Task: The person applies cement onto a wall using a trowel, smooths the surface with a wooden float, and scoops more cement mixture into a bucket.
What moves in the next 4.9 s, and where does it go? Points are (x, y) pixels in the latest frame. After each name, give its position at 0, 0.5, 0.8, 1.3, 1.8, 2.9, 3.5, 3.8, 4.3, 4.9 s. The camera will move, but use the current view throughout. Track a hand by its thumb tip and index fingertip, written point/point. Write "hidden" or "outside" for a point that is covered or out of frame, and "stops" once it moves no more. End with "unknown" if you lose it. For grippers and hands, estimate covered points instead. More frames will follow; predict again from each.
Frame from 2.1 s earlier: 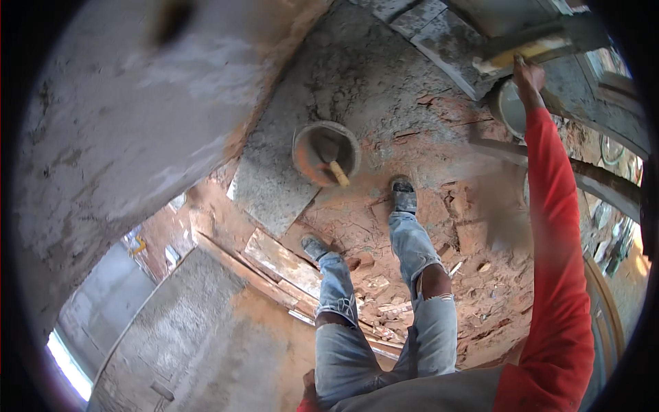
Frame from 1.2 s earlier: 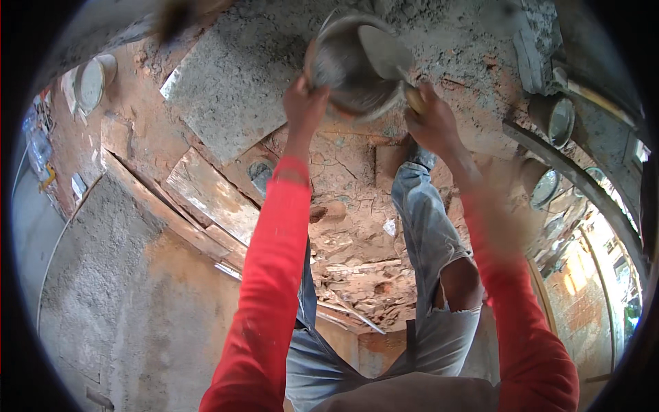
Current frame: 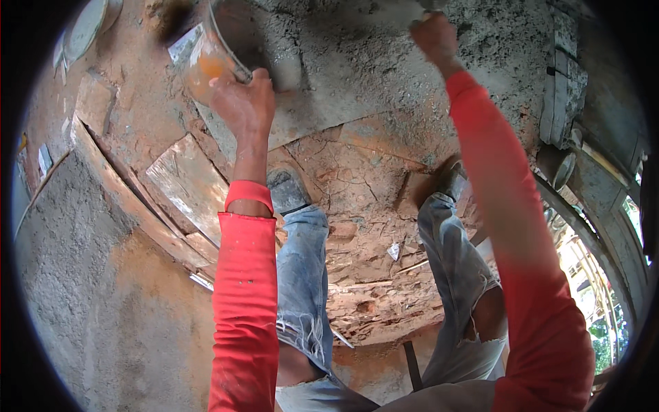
orange cement-stained bucket with wire handle: (239, 54) (233, 54) (251, 46) (261, 37) (265, 47) (337, 27) (322, 22) (244, 66) (248, 64) (281, 44)
metal trowel with wooden handle: (424, 10) (334, 27) (396, 52) (489, 88) (409, 31) (440, 48) (355, 70) (368, 62) (396, 42) (389, 8)
left hand: (256, 71)/(241, 83) (250, 69)/(237, 83) (257, 65)/(241, 79) (244, 69)/(229, 83) (265, 64)/(255, 67) (350, 46)/(334, 41) (342, 47)/(325, 38) (216, 102)/(211, 90) (218, 105)/(217, 96) (252, 81)/(245, 69)
right hand: (404, 21)/(409, 15) (352, 55)/(356, 48) (378, 77)/(386, 72) (459, 96)/(463, 97) (417, 66)/(423, 54) (432, 75)/(436, 71) (377, 88)/(375, 79) (389, 108)/(394, 96) (403, 60)/(411, 64) (394, 36)/(403, 35)

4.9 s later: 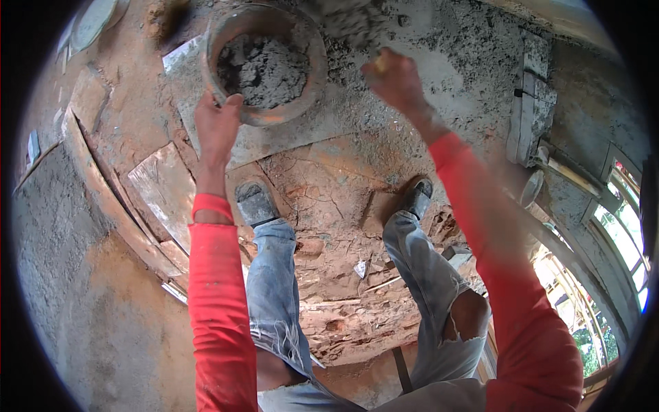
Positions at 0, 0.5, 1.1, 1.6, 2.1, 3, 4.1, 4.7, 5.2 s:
orange cement-stained bucket with wire handle: (264, 65) (232, 83) (198, 80) (290, 56) (395, 43) hidden (444, 81) stops
metal trowel with wooden handle: (362, 36) (412, 129) (379, 239) (387, 237) (427, 222) (474, 219) (444, 76) (454, 92) (464, 216)
small clear plastic cup: hidden hidden hidden hidden hidden (525, 151) (512, 161) (529, 102) (549, 180)
left hand: (235, 97)/(230, 85) (187, 139)/(182, 138) (177, 121)/(178, 111) (291, 47)/(280, 52) (386, 62)/(368, 52) (513, 161)/(517, 152) (512, 188)/(504, 157) (535, 126)/(521, 91) (548, 190)/(547, 176)
right hand: (363, 62)/(372, 61) (409, 158)/(415, 154) (378, 268)/(383, 265) (376, 265)/(380, 264) (417, 252)/(411, 249) (467, 244)/(455, 241) (438, 107)/(434, 108) (457, 114)/(458, 114) (450, 236)/(448, 234)

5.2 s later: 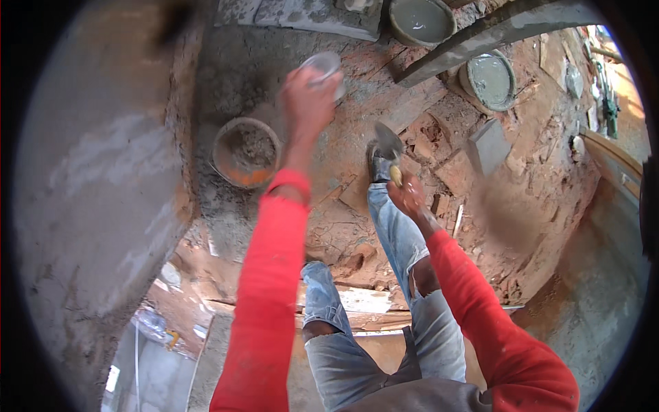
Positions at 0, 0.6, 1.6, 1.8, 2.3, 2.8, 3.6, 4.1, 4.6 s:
orange cement-stained bucket with wire handle: (247, 152) (247, 152) (247, 152) (247, 152) (250, 150) (237, 144) (239, 147) (242, 136) (241, 131)
metal trowel with wooden handle: (390, 149) (389, 144) (244, 82) (246, 85) (268, 132) (261, 137) (248, 123) (291, 142) (268, 133)
left hand: (337, 78)/(318, 78) (323, 208)/(323, 221) (280, 199)/(284, 197) (271, 197)/(274, 197) (257, 183)/(260, 183) (254, 166)/(257, 174) (256, 167)/(260, 175) (254, 161)/(258, 171) (250, 156)/(254, 167)
right hand: (389, 181)/(399, 175) (397, 162)/(402, 158) (251, 89)/(258, 84) (257, 101)/(266, 95) (291, 144)/(292, 132) (273, 151)/(282, 146) (268, 124)/(263, 119) (294, 152)/(301, 147) (275, 135)/(280, 131)

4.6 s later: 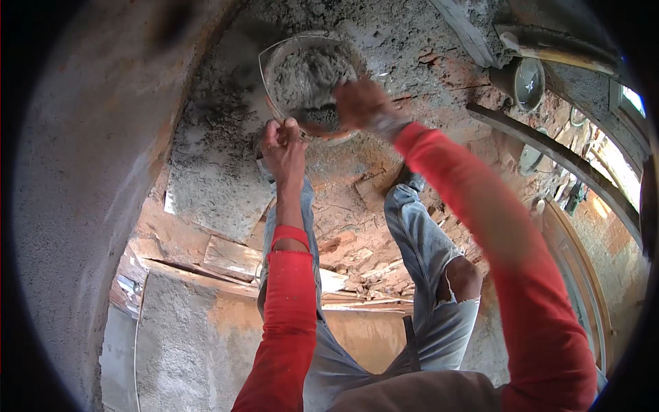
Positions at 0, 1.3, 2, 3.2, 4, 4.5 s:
orange cement-stained bucket with wire handle: (315, 87) (307, 98) (300, 101) (298, 102) (311, 98) (304, 106)
metal trowel with wooden handle: (329, 101) (313, 131) (324, 75) (321, 151) (351, 86) (333, 131)
left hand: (287, 120)/(285, 136) (272, 127)/(273, 139) (280, 131)/(282, 144) (275, 133)/(275, 146) (296, 132)/(296, 147) (276, 147)/(275, 148)
right hand: (343, 110)/(349, 106) (316, 145)/(320, 153) (341, 126)/(362, 128) (320, 135)/(316, 160) (350, 132)/(354, 134) (343, 153)/(345, 146)

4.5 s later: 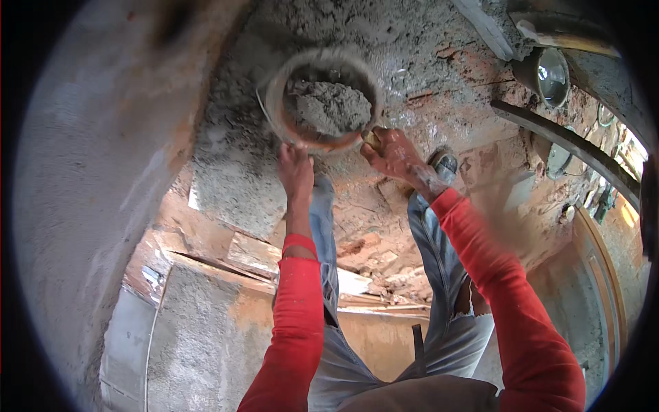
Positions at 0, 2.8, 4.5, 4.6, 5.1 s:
orange cement-stained bucket with wire handle: (324, 100) (365, 85) (365, 85) (365, 85) (331, 106)
metal trowel with wooden handle: (355, 126) (322, 134) (336, 122) (359, 122) (364, 104)
right hand: (365, 149)/(369, 142) (311, 146)/(309, 146) (331, 147)/(335, 140) (354, 152)/(360, 143) (363, 141)/(372, 137)

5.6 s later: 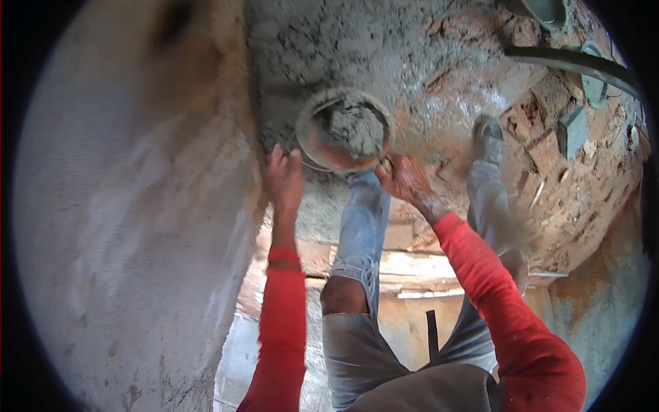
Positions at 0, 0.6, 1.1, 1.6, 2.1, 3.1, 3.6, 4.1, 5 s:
orange cement-stained bucket with wire handle: (345, 130) (345, 130) (345, 130) (345, 130) (343, 126) (514, 200) (489, 132) (310, 102) (386, 105)
metal trowel with wooden handle: (371, 144) outside outside (462, 178) (487, 189) (521, 212) (515, 174) outside (409, 129)
right hand: (381, 171)/(387, 162) outside outside (453, 214)/(456, 210) (484, 222)/(484, 222) (539, 231)/(541, 217) (523, 227)/(514, 222) outside (461, 165)/(465, 145)

